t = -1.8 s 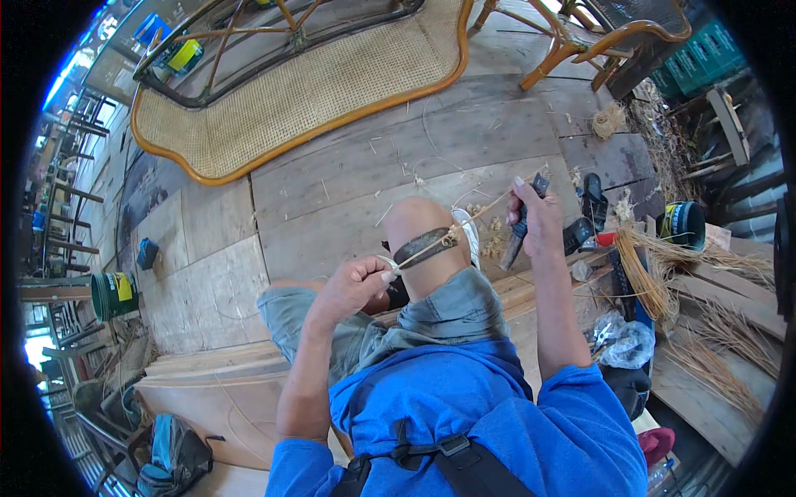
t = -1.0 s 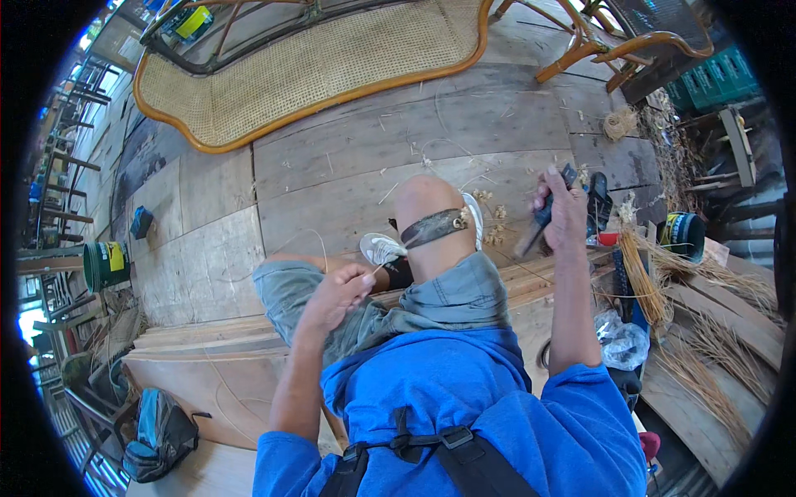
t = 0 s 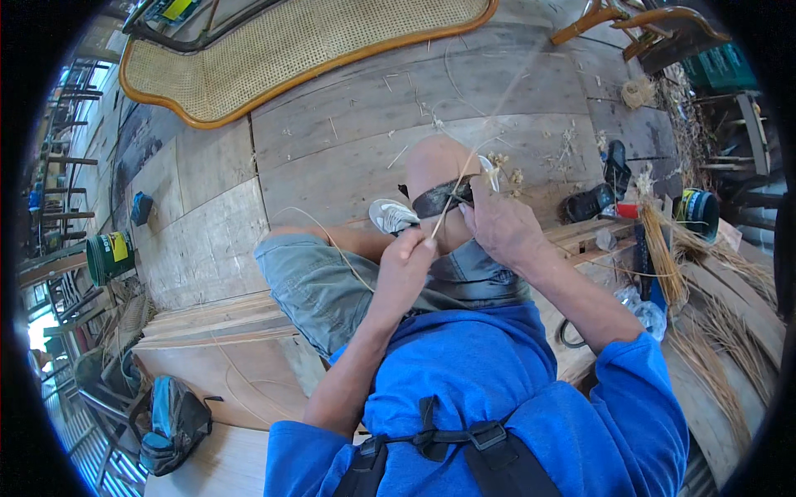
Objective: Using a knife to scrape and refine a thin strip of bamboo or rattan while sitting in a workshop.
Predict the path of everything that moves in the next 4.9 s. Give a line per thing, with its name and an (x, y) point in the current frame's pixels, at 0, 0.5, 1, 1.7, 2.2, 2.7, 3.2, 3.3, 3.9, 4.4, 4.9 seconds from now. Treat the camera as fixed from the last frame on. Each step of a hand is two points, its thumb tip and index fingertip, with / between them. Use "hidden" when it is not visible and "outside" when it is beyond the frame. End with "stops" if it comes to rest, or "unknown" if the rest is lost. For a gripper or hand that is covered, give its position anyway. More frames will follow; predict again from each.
dark-handled knife: (468, 190) (480, 187) (466, 193) (476, 205) (439, 225) (548, 163) (656, 166) (600, 178) (480, 190) (469, 194) (458, 187)
long thin rattan strip: (435, 231) (345, 381) (446, 207) (400, 300) (404, 224) (419, 253) (566, 61) (525, 157) (446, 215) (430, 238) (412, 276)
left hand: (427, 244)/(430, 248) (338, 389)/(347, 391) (441, 216)/(446, 228) (199, 372)/(210, 366) (287, 300)/(326, 265) (362, 307)/(366, 306) (369, 240)/(386, 242) (425, 227)/(430, 231) (421, 254)/(412, 270) (400, 286)/(397, 310) (341, 426)/(337, 435)
right hand: (468, 210)/(481, 192) (486, 193)/(490, 167) (472, 202)/(484, 177) (453, 215)/(457, 203) (410, 193)/(400, 212) (524, 152)/(515, 164) (671, 137)/(665, 136) (599, 145)/(598, 144) (481, 195)/(492, 187) (469, 202)/(486, 196) (460, 195)/(478, 187)

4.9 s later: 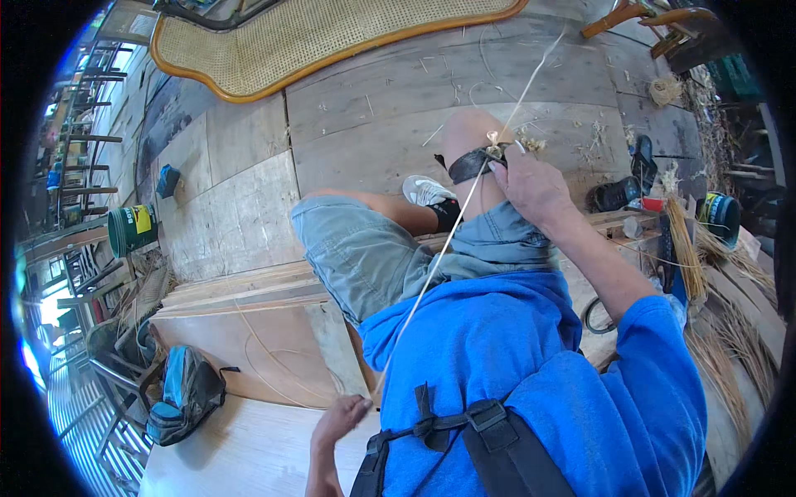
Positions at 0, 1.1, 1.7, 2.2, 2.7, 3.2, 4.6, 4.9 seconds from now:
dark-handled knife: (496, 160) (498, 160) (512, 160) (558, 171) (563, 191) (641, 154) (526, 150) (503, 174)
long thin rattan strip: (448, 244) (448, 216) (453, 222) (260, 346) (512, 197) (537, 191) (489, 166) (490, 163)
left hand: (361, 398)/(355, 408) (362, 337)/(352, 335) (402, 288)/(390, 295) (243, 337)/(235, 326) (441, 250)/(436, 250) (381, 289)/(378, 293) (471, 200)/(462, 218) (470, 203)/(463, 225)
right hand: (498, 167)/(514, 162) (498, 166)/(513, 157) (511, 168)/(527, 166) (546, 152)/(542, 161) (567, 160)/(560, 168) (648, 121)/(647, 128) (528, 152)/(537, 149) (504, 182)/(518, 165)

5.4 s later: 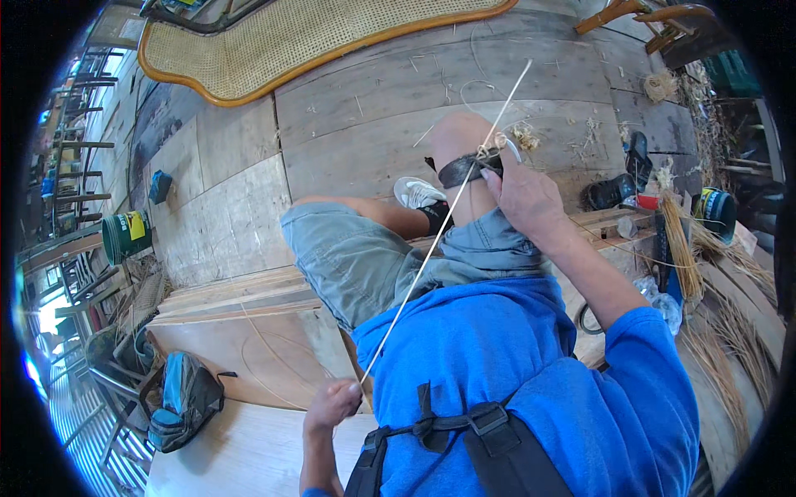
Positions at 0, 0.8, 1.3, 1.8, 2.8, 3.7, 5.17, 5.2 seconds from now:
dark-handled knife: (490, 166) (507, 166) (507, 162) (487, 174) (488, 173) (490, 172) (537, 193) (531, 201)
long thin rattan strip: (438, 236) (476, 185) (486, 158) (456, 207) (491, 146) (450, 206) hidden hidden
left hand: (356, 382)/(351, 404) (439, 234)/(428, 241) (475, 183)/(469, 199) (408, 295)/(402, 312) (467, 186)/(448, 199) (363, 321)/(351, 311) (289, 343)/(278, 325) (312, 319)/(307, 305)
right hand: (489, 176)/(506, 152) (503, 176)/(516, 161) (510, 164)/(521, 158) (488, 181)/(504, 168) (490, 181)/(506, 168) (488, 180)/(504, 166) (521, 193)/(523, 192) (512, 203)/(513, 199)

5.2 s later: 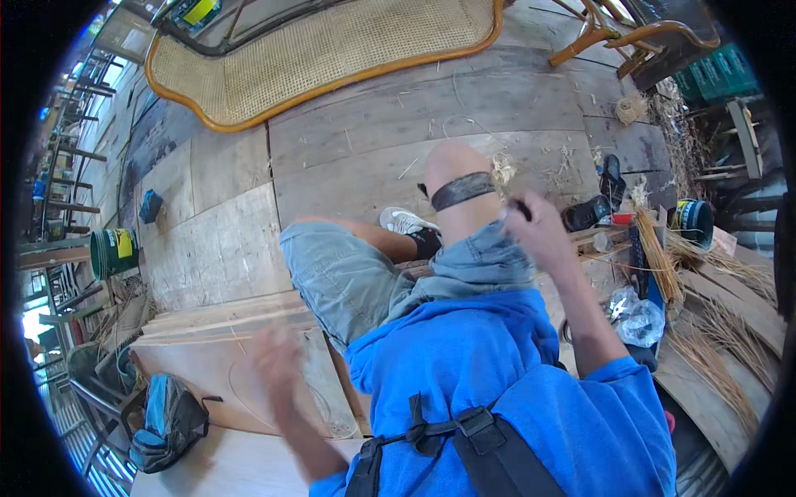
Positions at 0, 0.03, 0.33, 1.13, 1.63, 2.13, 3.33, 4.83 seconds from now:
dark-handled knife: (519, 210) (514, 217) (490, 247) (548, 194) (536, 196) (512, 205) (559, 151) (589, 195)
long thin rattan strip: hidden hidden (512, 209) (483, 200) (484, 202) (476, 212) (431, 185) (453, 207)
left hand: (287, 353)/(277, 335) (311, 329)/(307, 316) (397, 286)/(401, 293) (433, 237)/(441, 237) (454, 230)/(459, 232) (458, 226)/(462, 226) (204, 282)/(210, 278) (444, 214)/(449, 221)
right hand: (505, 210)/(507, 210) (497, 219)/(498, 217) (475, 219)/(467, 222) (545, 159)/(537, 166) (547, 161)/(516, 168) (543, 161)/(534, 162) (556, 119)/(556, 123) (580, 156)/(576, 153)

